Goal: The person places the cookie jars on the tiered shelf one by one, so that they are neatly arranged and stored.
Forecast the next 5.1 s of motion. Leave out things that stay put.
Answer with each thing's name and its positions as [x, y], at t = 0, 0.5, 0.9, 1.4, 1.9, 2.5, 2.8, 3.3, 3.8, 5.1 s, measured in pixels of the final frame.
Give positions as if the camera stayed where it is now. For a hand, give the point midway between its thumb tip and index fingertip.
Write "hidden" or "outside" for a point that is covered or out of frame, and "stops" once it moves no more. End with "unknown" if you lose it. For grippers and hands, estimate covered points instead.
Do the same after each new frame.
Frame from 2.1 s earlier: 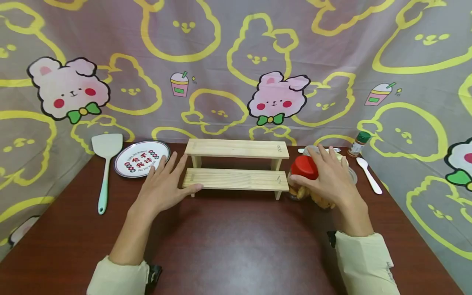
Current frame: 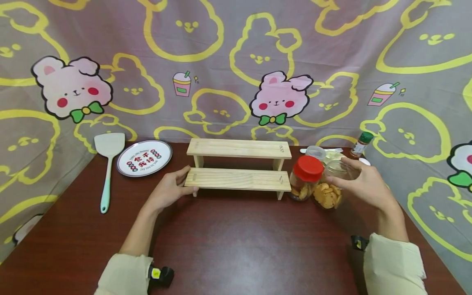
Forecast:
large clear cookie jar: [332, 185] [338, 179] [348, 167] [350, 153] [334, 144] [311, 142] [298, 140] [278, 137] [259, 135] [224, 129]
right hand: [336, 168] [344, 161] [359, 149] [366, 135] [349, 125] [322, 121] [308, 118] [284, 114] [261, 114] [221, 109]

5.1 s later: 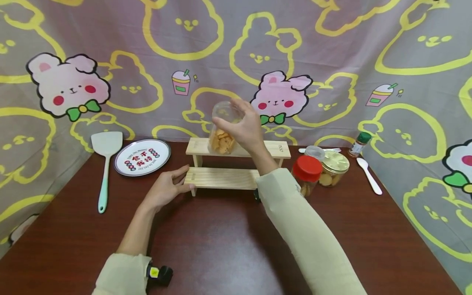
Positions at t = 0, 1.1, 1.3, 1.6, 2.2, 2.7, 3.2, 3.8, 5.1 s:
large clear cookie jar: [224, 129] [217, 127] stops
right hand: [221, 109] [210, 105] [207, 104] [206, 104] [212, 104] [229, 104] [253, 113] [273, 123] [299, 159]

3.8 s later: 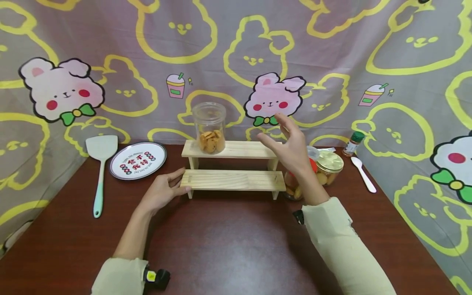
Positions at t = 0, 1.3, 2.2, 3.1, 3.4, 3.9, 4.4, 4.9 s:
red-lidded cookie jar: [297, 181] [300, 178] [299, 178] [300, 159] [293, 147] [276, 135] [265, 131] [259, 128]
right hand: [267, 124] [294, 159] [293, 164] [299, 138] [292, 126] [273, 114] [258, 107] [252, 105]

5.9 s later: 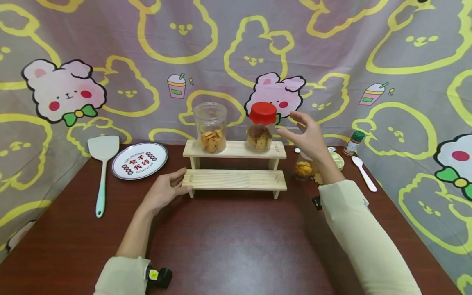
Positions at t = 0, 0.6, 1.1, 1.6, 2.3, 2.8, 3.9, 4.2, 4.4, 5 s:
small clear cookie jar: [305, 166] [305, 166] [306, 164] [306, 163] [298, 161] [286, 159] [247, 157] [237, 158] [230, 158] [216, 162]
right hand: [284, 121] [302, 143] [305, 149] [306, 151] [300, 147] [287, 144] [245, 142] [234, 143] [227, 144] [210, 148]

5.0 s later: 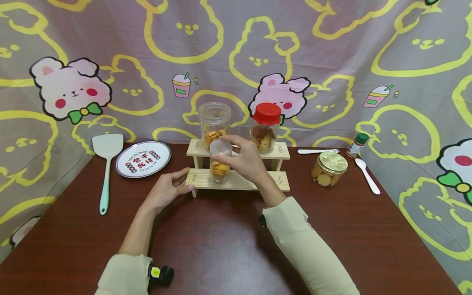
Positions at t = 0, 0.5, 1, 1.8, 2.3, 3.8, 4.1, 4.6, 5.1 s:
right hand: [215, 148] [211, 149] [208, 150] [228, 151] [250, 150] [326, 148] [331, 151] [331, 157] [330, 160]

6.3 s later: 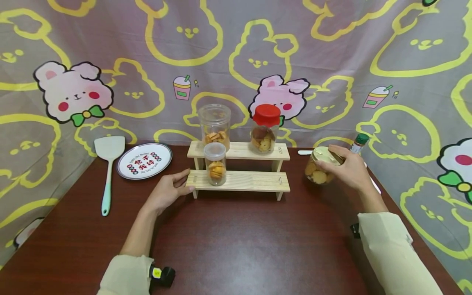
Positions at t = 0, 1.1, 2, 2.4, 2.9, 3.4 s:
gold-lidded cookie jar: [322, 166] [307, 167] [286, 169] [276, 170] [267, 170] [263, 172]
right hand: [324, 153] [308, 156] [286, 160] [276, 160] [265, 161] [259, 163]

